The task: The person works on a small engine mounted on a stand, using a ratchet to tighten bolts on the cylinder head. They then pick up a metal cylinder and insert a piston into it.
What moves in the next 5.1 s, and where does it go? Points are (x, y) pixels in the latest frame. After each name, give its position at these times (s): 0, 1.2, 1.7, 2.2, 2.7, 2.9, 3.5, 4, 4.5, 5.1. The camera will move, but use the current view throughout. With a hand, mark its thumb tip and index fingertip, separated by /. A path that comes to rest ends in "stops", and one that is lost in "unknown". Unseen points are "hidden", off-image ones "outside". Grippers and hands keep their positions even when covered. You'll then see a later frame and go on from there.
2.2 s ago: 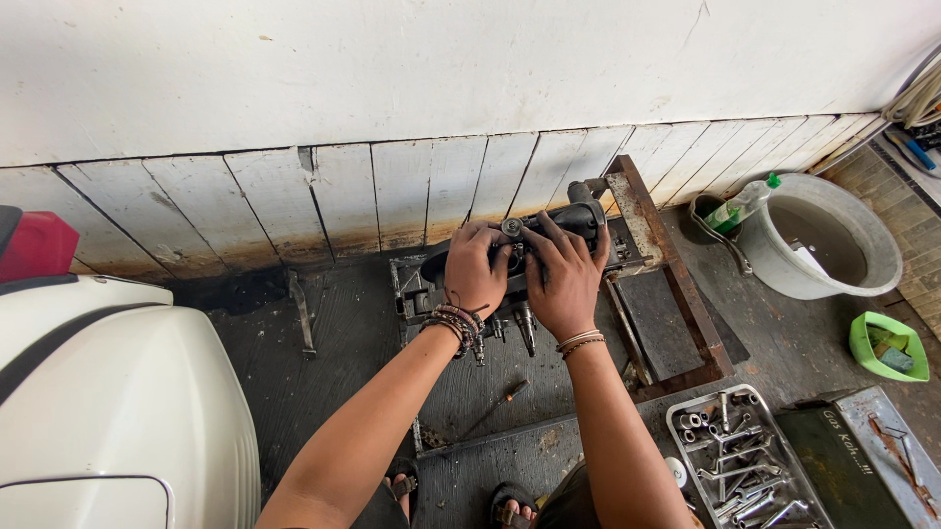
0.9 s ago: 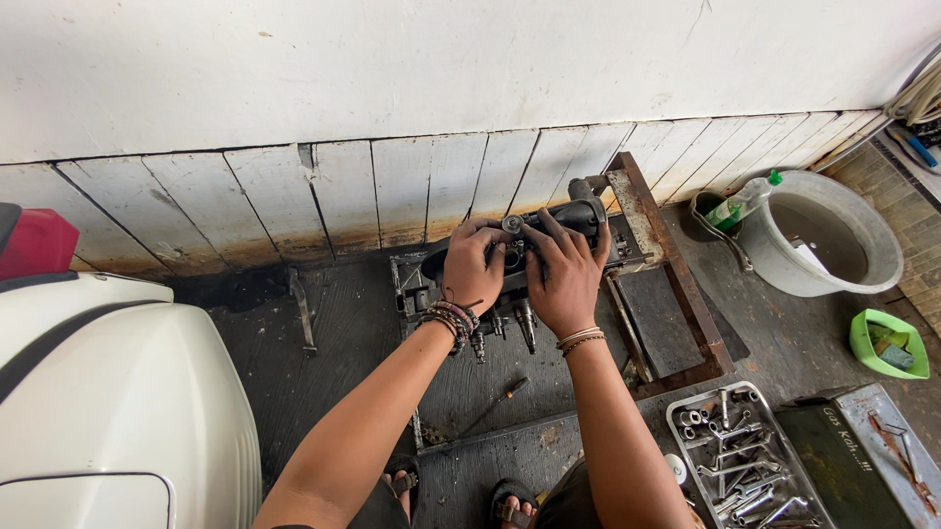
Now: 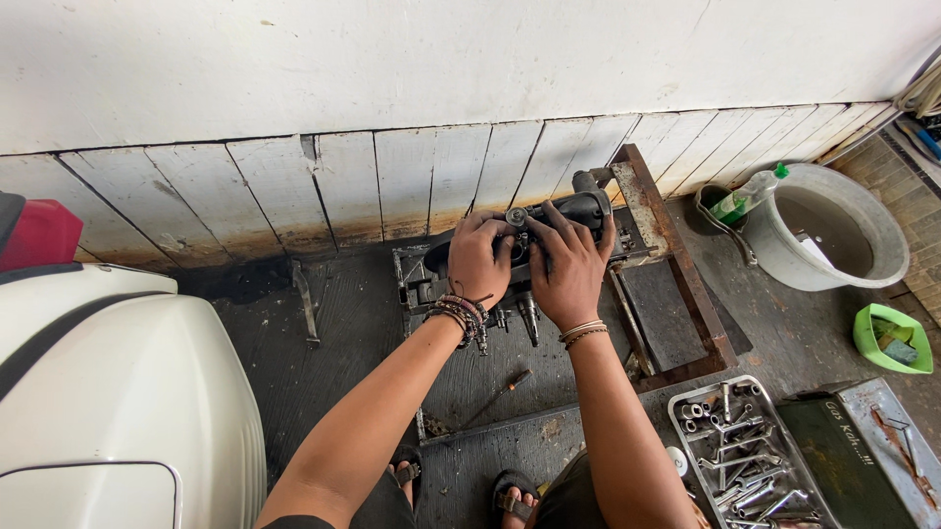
left hand: (506, 233)/(510, 233) (504, 232)/(509, 234) (501, 231)/(508, 233) (504, 231)/(510, 234) (503, 232)/(509, 234) (500, 231)/(508, 234) (502, 233)/(508, 236) (505, 234)/(508, 239) (502, 240)/(510, 233) (539, 303)/(537, 291)
right hand: (532, 245)/(526, 220) (532, 245)/(527, 221) (533, 243)/(527, 221) (533, 244)/(526, 220) (531, 245)/(528, 221) (532, 245)/(527, 221) (531, 244)/(526, 221) (532, 245)/(525, 221) (531, 248)/(528, 222) (543, 300)/(545, 263)

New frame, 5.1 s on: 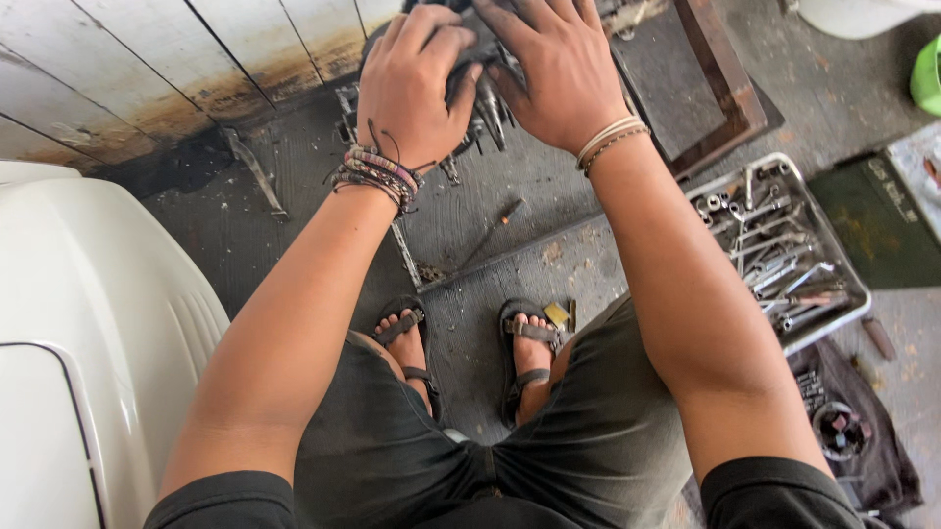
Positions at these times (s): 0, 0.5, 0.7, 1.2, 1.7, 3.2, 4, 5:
left hand: (477, 66)/(469, 46) (619, 143)/(630, 113) (674, 195)/(697, 171) (765, 269)/(755, 252) (690, 361)/(680, 353) (671, 338)/(665, 332) (680, 335)/(673, 331) (671, 281)/(664, 266)
right hand: (486, 66)/(478, 3) (619, 139)/(650, 130) (707, 192)/(706, 165) (745, 358)/(735, 339) (655, 408)/(652, 397) (664, 409)/(686, 393) (643, 397)/(665, 382) (729, 330)/(737, 332)

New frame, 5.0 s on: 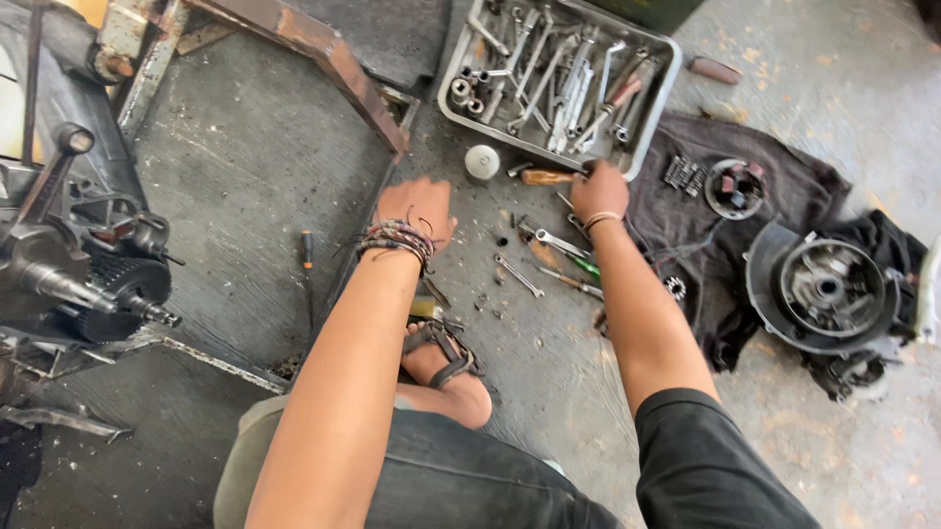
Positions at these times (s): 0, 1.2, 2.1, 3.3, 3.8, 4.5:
screwdriver with red patterned handle: (613, 103) (491, 12) hidden outside outside outside
left hand: (449, 220)/(436, 208) (374, 179)/(361, 169) outside outside outside outside
right hand: (577, 177)/(587, 171) (466, 106)/(468, 104) unknown

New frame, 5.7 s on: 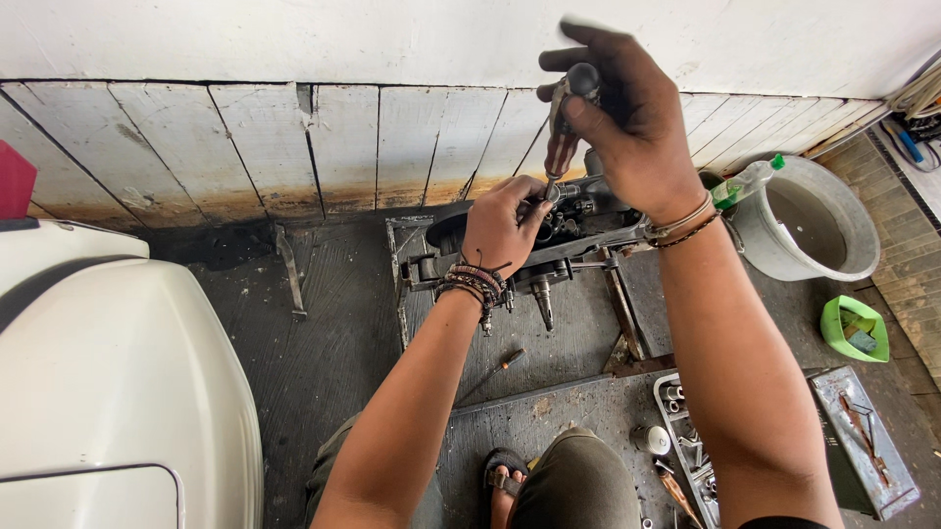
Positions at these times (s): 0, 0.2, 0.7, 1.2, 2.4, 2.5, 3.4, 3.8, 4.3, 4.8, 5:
right hand: (568, 96)/(567, 30) (560, 100)/(549, 77) (557, 105)/(552, 72) (567, 109)/(549, 76) (577, 113)/(559, 69) (581, 107)/(565, 67) (588, 101)/(580, 59) (602, 99)/(584, 46) (576, 100)/(570, 70) (568, 101)/(572, 72) (571, 103)/(578, 71)

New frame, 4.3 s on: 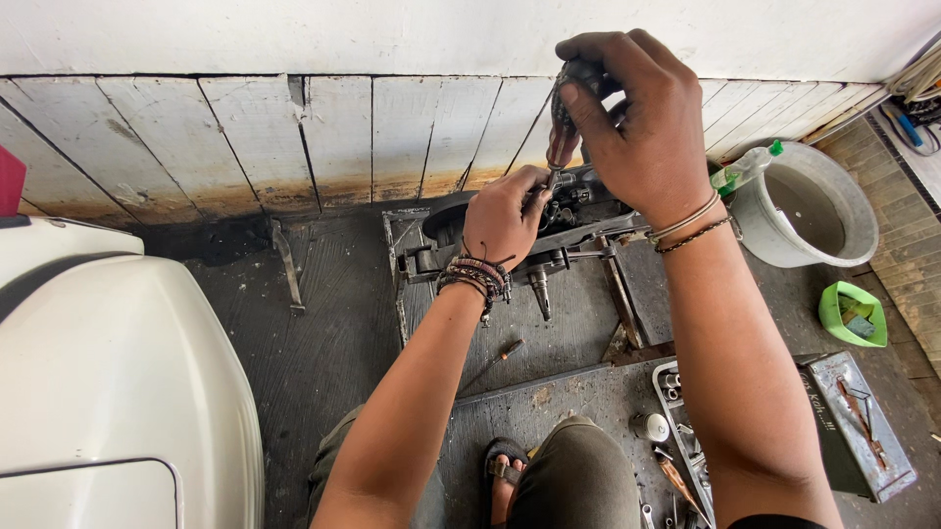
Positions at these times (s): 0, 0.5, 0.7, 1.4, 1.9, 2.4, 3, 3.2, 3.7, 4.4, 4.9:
right hand: (567, 85)/(561, 54) (560, 86)/(563, 57) (562, 88)/(569, 55) (554, 85)/(574, 59) (548, 96)/(550, 54) (574, 86)/(571, 45) (576, 89)/(577, 60) (572, 93)/(584, 78) (561, 89)/(586, 98) (566, 85)/(587, 97) (567, 89)/(587, 90)

